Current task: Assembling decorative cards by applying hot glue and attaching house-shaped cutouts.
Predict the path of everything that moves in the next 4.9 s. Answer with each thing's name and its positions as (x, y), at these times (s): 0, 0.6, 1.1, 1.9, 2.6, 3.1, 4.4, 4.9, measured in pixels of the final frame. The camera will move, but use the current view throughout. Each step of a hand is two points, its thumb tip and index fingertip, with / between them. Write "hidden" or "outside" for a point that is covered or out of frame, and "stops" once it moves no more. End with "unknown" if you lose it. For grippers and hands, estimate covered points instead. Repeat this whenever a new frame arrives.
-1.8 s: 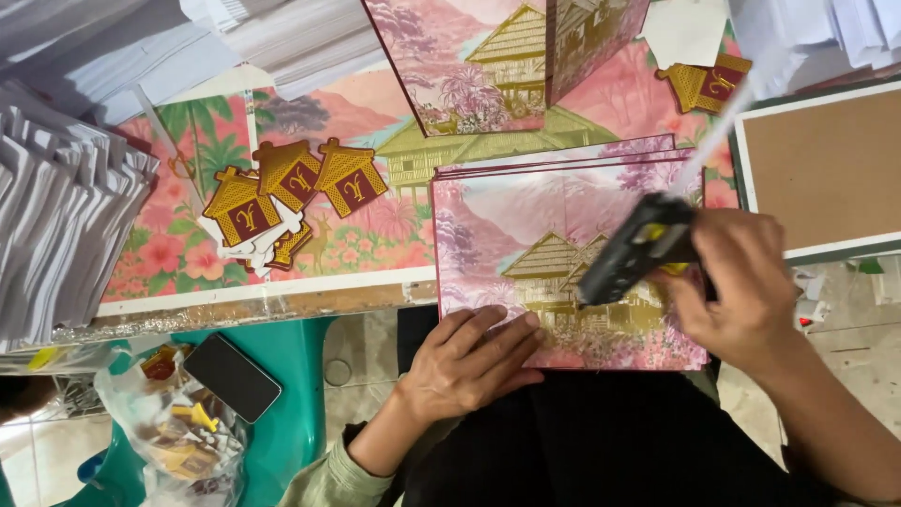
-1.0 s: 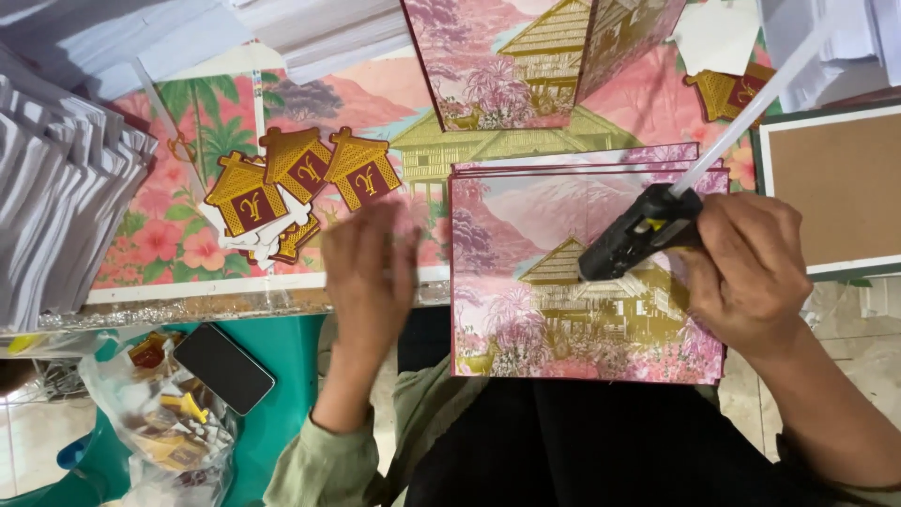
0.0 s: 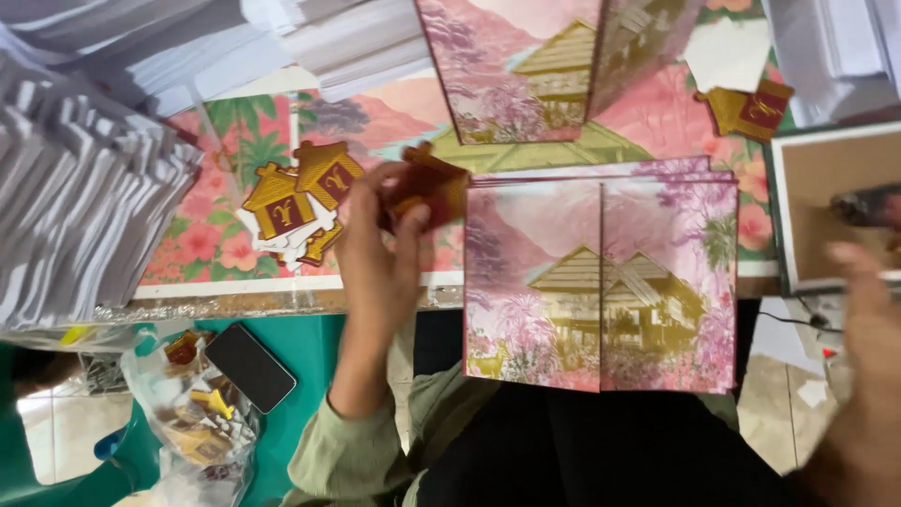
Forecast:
black hot glue gun: (873, 207) (873, 207) (873, 207) (873, 207) (873, 207) (873, 207) (681, 210) (782, 201)
gold and maroon house cutout: (427, 187) (606, 289) (591, 288) (593, 298) (593, 298) hidden hidden hidden
gold and maroon house cutout: (327, 173) (327, 173) (327, 173) (327, 173) (327, 173) (327, 173) (327, 173) (350, 176)
pink illustrated gatefold card: (556, 65) (556, 65) (556, 65) (557, 34) (622, 84) (596, 289) stops
left hand: (423, 209)/(412, 174) (566, 287)/(561, 257) (559, 282)/(566, 265) (469, 102)/(415, 43) (494, 188)/(438, 150) (529, 332)/(488, 269) (386, 219)/(378, 199) (347, 177)/(328, 179)

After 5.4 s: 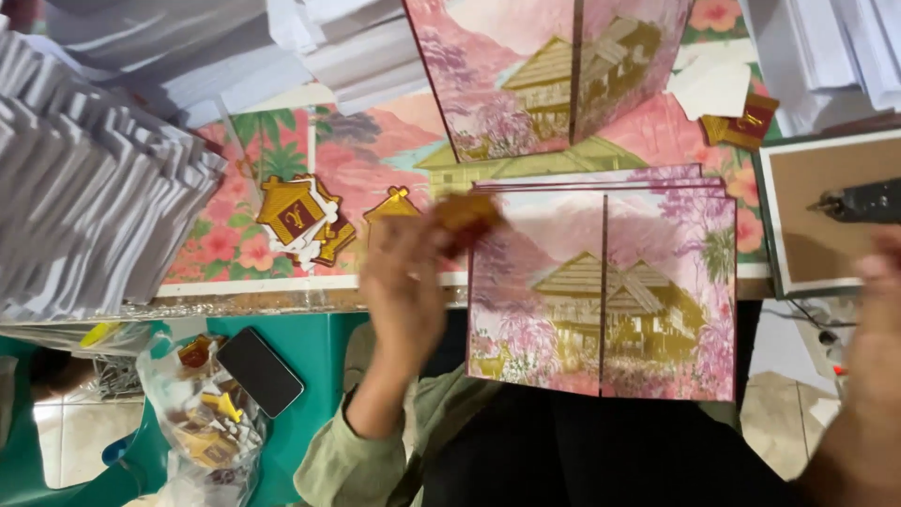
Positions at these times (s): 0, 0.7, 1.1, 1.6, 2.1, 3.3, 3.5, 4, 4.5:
black hot glue gun: (873, 203) (873, 203) (873, 203) (873, 203) (873, 203) (873, 203) (873, 203) (873, 203) (898, 239)
gold and maroon house cutout: (466, 221) (628, 304) (608, 298) (605, 295) (602, 305) hidden hidden hidden hidden
pink illustrated gatefold card: (560, 73) (560, 73) (560, 73) (560, 73) (559, 60) (560, 266) (588, 285) (594, 278) (594, 277)
left hand: (436, 239)/(447, 227) (566, 349)/(550, 276) (586, 387)/(598, 307) (597, 395)/(592, 301) (477, 103)/(438, 102) (409, 304)/(377, 256) (448, 304)/(427, 258) (486, 279)/(458, 229) (588, 389)/(604, 351)
right hand: (828, 268)/(839, 242) (650, 302)/(664, 271) (620, 301)/(632, 285) (613, 293)/(623, 285) (698, 267)/(721, 242) (701, 452)/(719, 396) (690, 436)/(709, 415) (840, 260)/outside outside

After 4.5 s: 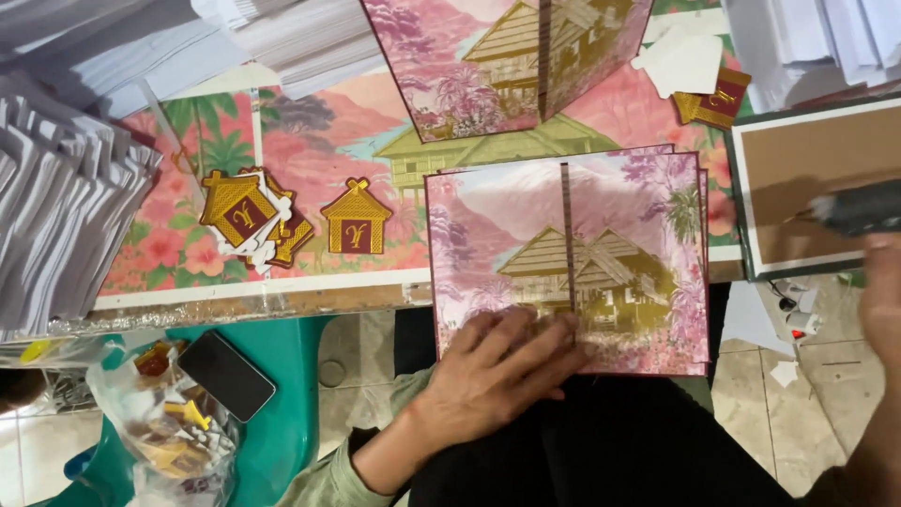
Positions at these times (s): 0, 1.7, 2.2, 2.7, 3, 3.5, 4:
black hot glue gun: (864, 211) hidden (862, 182) stops
gold and maroon house cutout: (356, 220) (364, 219) (391, 241) (651, 237) (578, 279) (570, 279) (568, 279)
left hand: (566, 385)/(582, 347) (342, 218)/(330, 202) (349, 248)/(345, 242) (545, 308)/(510, 235) (567, 358)/(528, 260) (578, 398)/(561, 283) (464, 151)/(411, 130)

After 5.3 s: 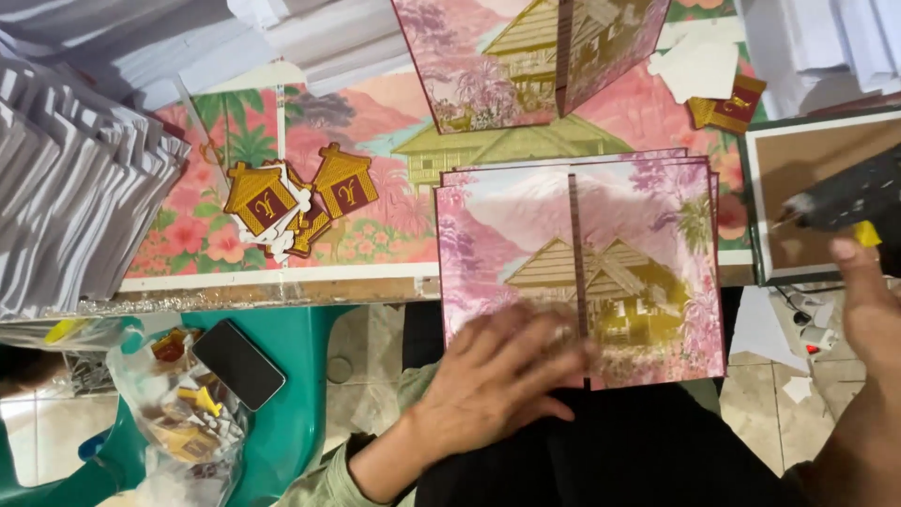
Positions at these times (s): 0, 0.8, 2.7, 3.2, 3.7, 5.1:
black hot glue gun: (852, 200) (599, 218) hidden (862, 181) stops
gold and maroon house cutout: (345, 180) (345, 180) (342, 167) (635, 228) (582, 280) (568, 278)
pink illustrated gatefold card: (535, 59) (535, 59) (535, 59) (535, 59) (535, 59) (537, 3)
left hand: (570, 398)/(571, 332) (539, 365)/(573, 350) (314, 174)/(323, 174) (580, 338)/(531, 236) (548, 343)/(533, 260) (416, 49)/(400, 61)
right hand: (826, 242)/(875, 263) (655, 219)/(648, 191) unknown

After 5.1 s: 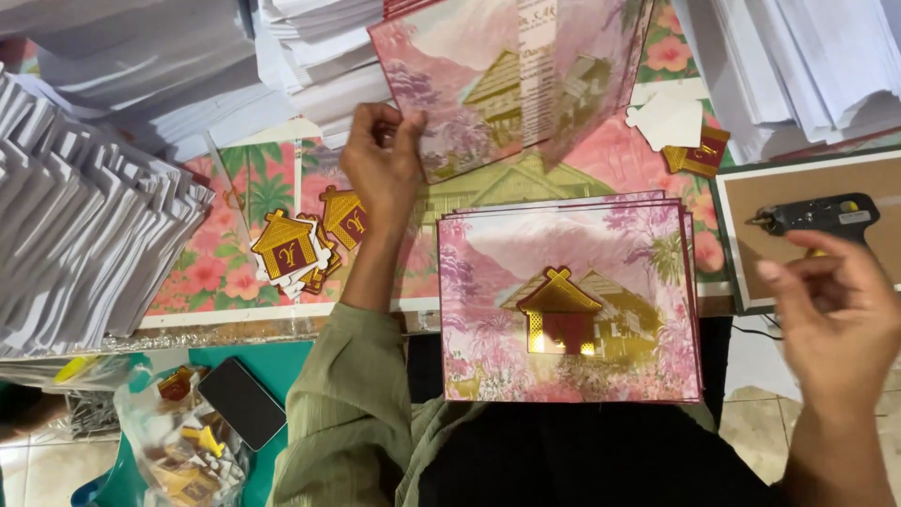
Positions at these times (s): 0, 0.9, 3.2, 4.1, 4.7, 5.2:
black hot glue gun: (826, 220) (798, 236) (840, 213) stops
gold and maroon house cutout: (345, 217) (345, 217) (447, 241) (598, 221) (627, 255) (622, 274)
gold and maroon house cutout: hidden hidden hidden (568, 311) (338, 237) (338, 252)
pink illustrated gatefold card: (514, 85) (548, 308) (561, 300) stops
left hand: (417, 116)/(403, 127) (560, 444)/(562, 385) (426, 250)/(411, 241) (585, 367)/(559, 252) (367, 246)/(338, 199) (500, 301)/(495, 261)
right hand: (766, 264)/(792, 241) (784, 299)/(800, 262) (771, 259)/(768, 230) (635, 233)/(637, 209) (655, 268)/(651, 241) (655, 276)/(656, 249)

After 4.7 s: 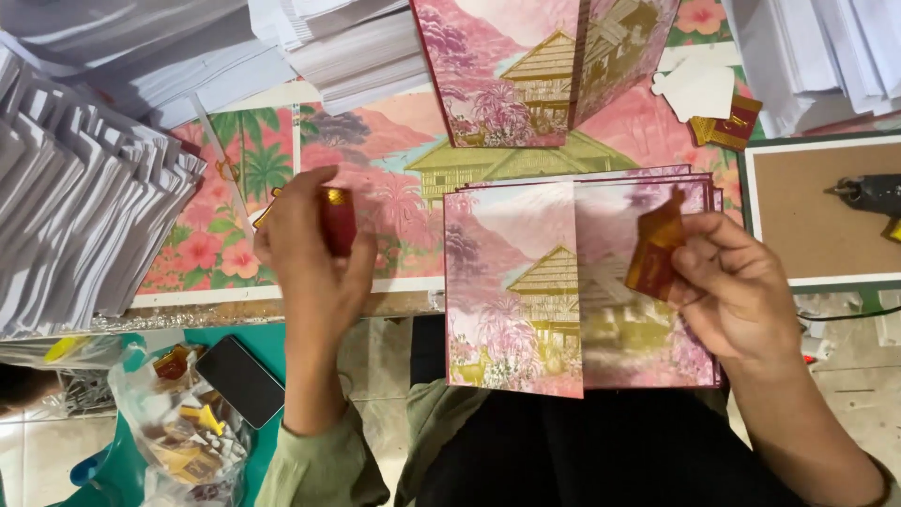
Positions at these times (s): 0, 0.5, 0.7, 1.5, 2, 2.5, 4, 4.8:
black hot glue gun: (877, 194) (877, 194) (877, 194) (877, 194) (877, 194) (877, 194) (881, 204) (600, 259)
gold and maroon house cutout: (657, 246) (649, 266) (609, 283) (574, 288) (576, 293) (577, 307) hidden hidden
pink illustrated gatefold card: (552, 68) (552, 68) (552, 68) (552, 68) (552, 68) (552, 68) (581, 291) (579, 287)
left hand: (370, 233)/(337, 179) (514, 293)/(510, 250) (504, 303)/(508, 267) (563, 391)/(562, 305) (562, 389)/(562, 315) (478, 174)/(437, 112) (547, 394)/(575, 361) (528, 384)/(559, 362)
right hand: (684, 259)/(680, 230) (682, 267)/(685, 238) (648, 283)/(652, 260) (601, 288)/(601, 275) (595, 291)/(593, 278) (666, 93)/(689, 51) (869, 227)/outside (634, 252)/(642, 221)

